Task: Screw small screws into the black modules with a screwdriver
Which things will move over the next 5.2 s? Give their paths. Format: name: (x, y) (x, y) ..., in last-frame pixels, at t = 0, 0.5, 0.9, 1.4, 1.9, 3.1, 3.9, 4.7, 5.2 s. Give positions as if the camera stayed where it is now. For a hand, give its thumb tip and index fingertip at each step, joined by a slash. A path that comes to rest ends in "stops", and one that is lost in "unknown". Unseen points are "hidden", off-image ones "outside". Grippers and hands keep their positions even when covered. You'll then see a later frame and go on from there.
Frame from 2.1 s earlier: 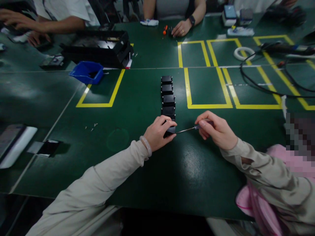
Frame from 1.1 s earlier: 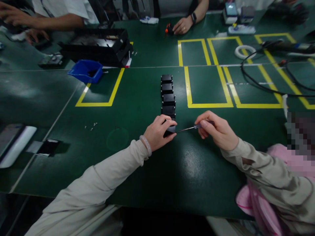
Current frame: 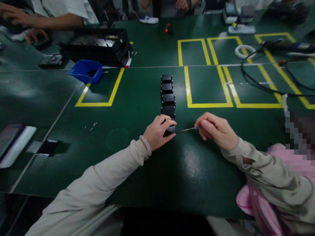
right hand: (200, 122)/(197, 127) (201, 121)/(197, 125) (200, 122)/(197, 124) (199, 123)/(197, 124) (198, 122)/(197, 126) (199, 120)/(199, 123) (200, 121)/(198, 121) (199, 123)/(197, 122) (199, 123)/(197, 124)

